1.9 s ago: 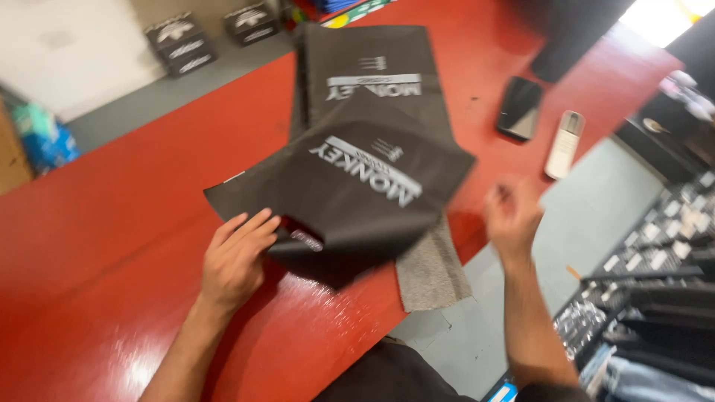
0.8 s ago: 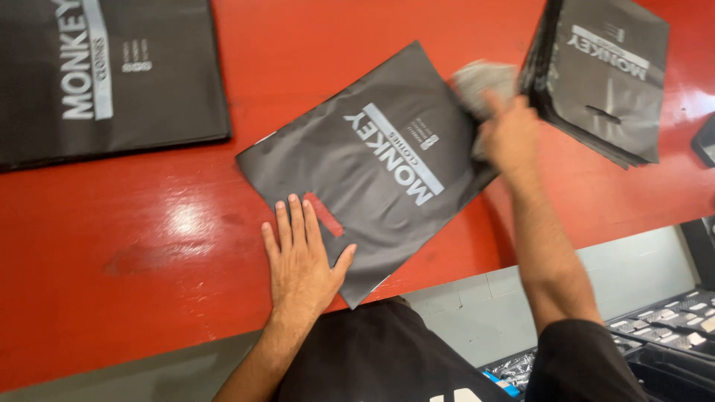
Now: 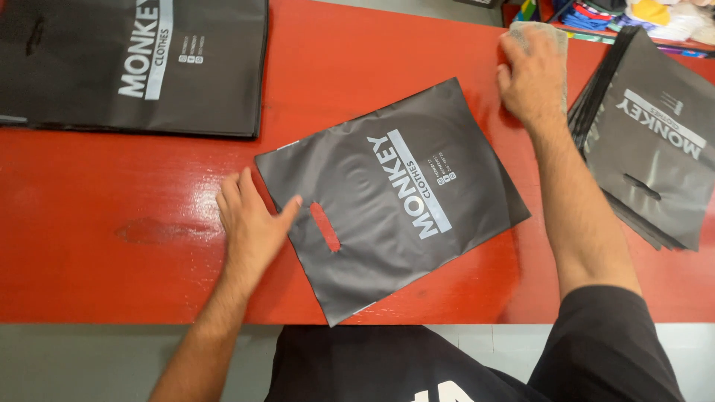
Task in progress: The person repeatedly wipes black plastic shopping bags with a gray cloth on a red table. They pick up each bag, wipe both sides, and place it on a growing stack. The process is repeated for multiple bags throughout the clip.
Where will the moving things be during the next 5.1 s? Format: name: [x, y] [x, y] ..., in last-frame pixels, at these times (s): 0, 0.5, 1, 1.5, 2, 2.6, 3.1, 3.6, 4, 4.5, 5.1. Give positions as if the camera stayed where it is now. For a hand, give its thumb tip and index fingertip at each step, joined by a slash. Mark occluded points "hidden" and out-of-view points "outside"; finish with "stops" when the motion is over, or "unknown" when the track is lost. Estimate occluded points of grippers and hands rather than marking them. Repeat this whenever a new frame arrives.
gray cloth: [538, 50] [534, 66] [534, 66] [534, 66] [534, 66] [534, 66] [534, 66] [553, 107] [474, 148] [583, 270] [575, 266]
black plastic shopping bag: [388, 199] [354, 198] [332, 225] [256, 261] [196, 61] [192, 65] [185, 59] [167, 48] stops
left hand: [297, 201]/[248, 172] [207, 171]/[204, 179] outside outside outside [13, 50]/outside outside [22, 181]/[32, 172] [430, 157]/[441, 152] [626, 195]/[642, 181] [622, 191]/[624, 184]
right hand: [506, 66]/[505, 44] [437, 143]/[443, 138] [438, 146]/[444, 126] [352, 193]/[365, 194] [261, 14]/[264, 24] [258, 34]/[272, 24] [269, 15]/[275, 15] [510, 68]/[512, 72] [458, 161]/[466, 136] [573, 275]/[597, 277] [579, 277]/[604, 277]

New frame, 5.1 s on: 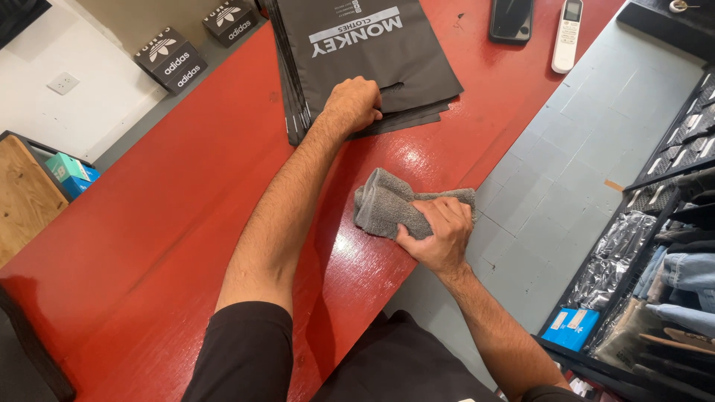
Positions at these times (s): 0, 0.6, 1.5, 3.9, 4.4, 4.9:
gray cloth: [404, 208] [404, 205] [344, 293] [344, 304] [344, 304] [289, 310]
black plastic shopping bag: [363, 45] [352, 61] [303, 130] hidden [171, 400] [176, 374]
black plastic shopping bag: hidden hidden [323, 227] [352, 23] [278, 142] [278, 142]
left hand: [380, 116]/[377, 109] [312, 94]/[309, 96] [272, 171]/[268, 170] unknown
right hand: [400, 224]/[412, 208] [402, 223]/[414, 205] [348, 302]/[350, 283] [436, 24]/outside [349, 321]/[297, 281] [308, 329]/[266, 306]

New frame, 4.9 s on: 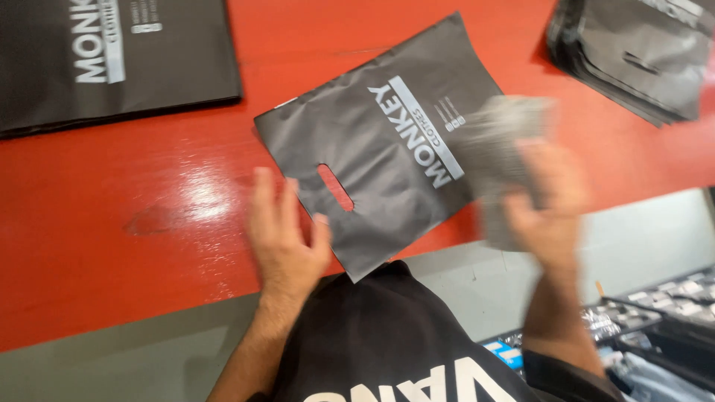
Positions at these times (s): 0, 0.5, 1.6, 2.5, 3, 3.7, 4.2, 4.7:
gray cloth: [508, 168] [560, 107] outside [668, 78] [670, 91] [677, 119] [369, 193] [401, 64]
black plastic shopping bag: [385, 145] [386, 144] [396, 124] [351, 199] [384, 149] [403, 191] [432, 156] [417, 178]
left hand: [319, 216]/[293, 181] [364, 238]/[308, 188] [306, 27]/[293, 28] [313, 307]/[316, 315] [322, 207]/[303, 217] [343, 226]/[333, 241] [340, 268]/[369, 234] [332, 259]/[384, 223]
right hand: [519, 192]/[523, 148] [569, 121]/[571, 80] outside [689, 66]/outside [688, 98]/outside [706, 132]/[683, 119] [388, 200]/[357, 178] [416, 95]/[390, 64]

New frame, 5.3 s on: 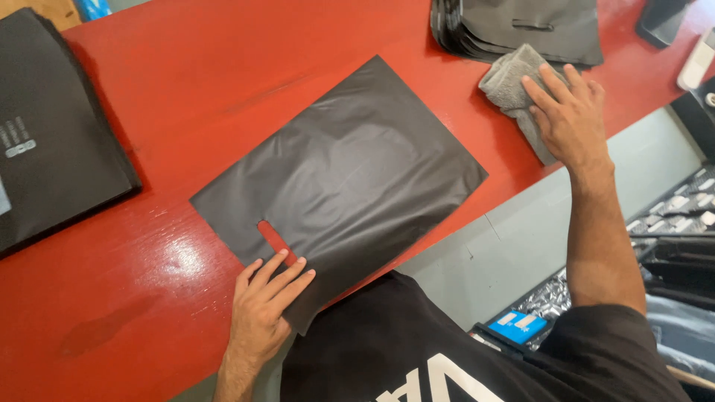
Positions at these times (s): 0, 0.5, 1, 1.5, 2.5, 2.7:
gray cloth: [523, 95] [541, 115] stops
black plastic shopping bag: [341, 188] [285, 217] [103, 270] outside outside outside
left hand: [267, 304]/[311, 272] [110, 348]/[145, 359] outside outside outside outside
right hand: [535, 107]/[525, 83] [376, 152]/[367, 140] [155, 161]/[156, 162] [72, 85]/[84, 85] [108, 87]/[119, 80] [179, 84]/[182, 76]

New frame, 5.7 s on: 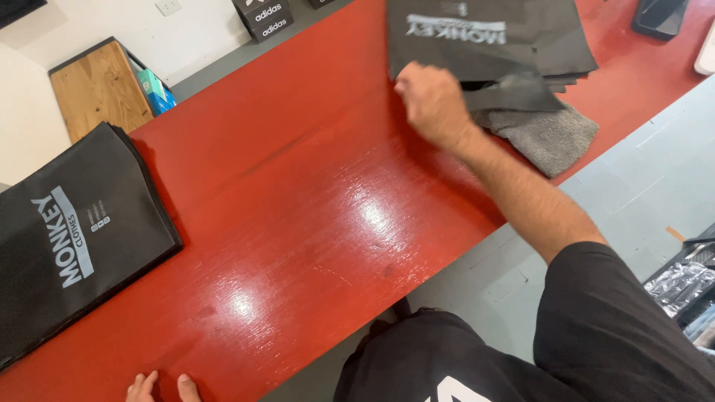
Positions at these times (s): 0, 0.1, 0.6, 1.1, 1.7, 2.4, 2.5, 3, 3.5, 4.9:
gray cloth: [551, 136] [551, 136] [518, 140] [377, 205] [296, 259] [431, 57] [459, 57] [496, 94] [338, 192] [324, 44]
black plastic shopping bag: [464, 45] [434, 82] [296, 202] [362, 232] [371, 230] [364, 227] [362, 225] [251, 240] [323, 230] [327, 228]
right hand: [402, 88]/[405, 87] [369, 151]/[374, 153] [462, 136]/[484, 100] [412, 237]/[390, 197] [321, 240]/[284, 235] [434, 56]/[426, 6] [464, 63]/[461, 10] [505, 112]/[500, 60] [377, 217]/[344, 190] [332, 63]/[315, 40]

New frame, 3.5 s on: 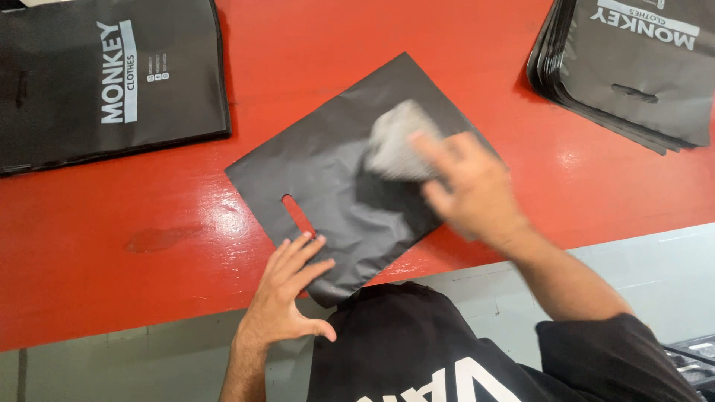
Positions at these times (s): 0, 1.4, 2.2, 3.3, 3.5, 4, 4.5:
gray cloth: [404, 145] outside outside stops
black plastic shopping bag: [357, 179] [360, 179] [302, 187] [164, 83] [158, 85] [156, 84] [151, 91]
left hand: [337, 327]/[326, 262] [295, 286]/[322, 268] [14, 222]/[32, 255] [9, 82]/outside [2, 81]/outside outside [30, 261]/[32, 255]
right hand: [434, 186]/[418, 144] [450, 13]/outside [414, 158]/[388, 142] [204, 46]/[216, 16] [208, 47]/[216, 23] [210, 43]/[216, 24] outside

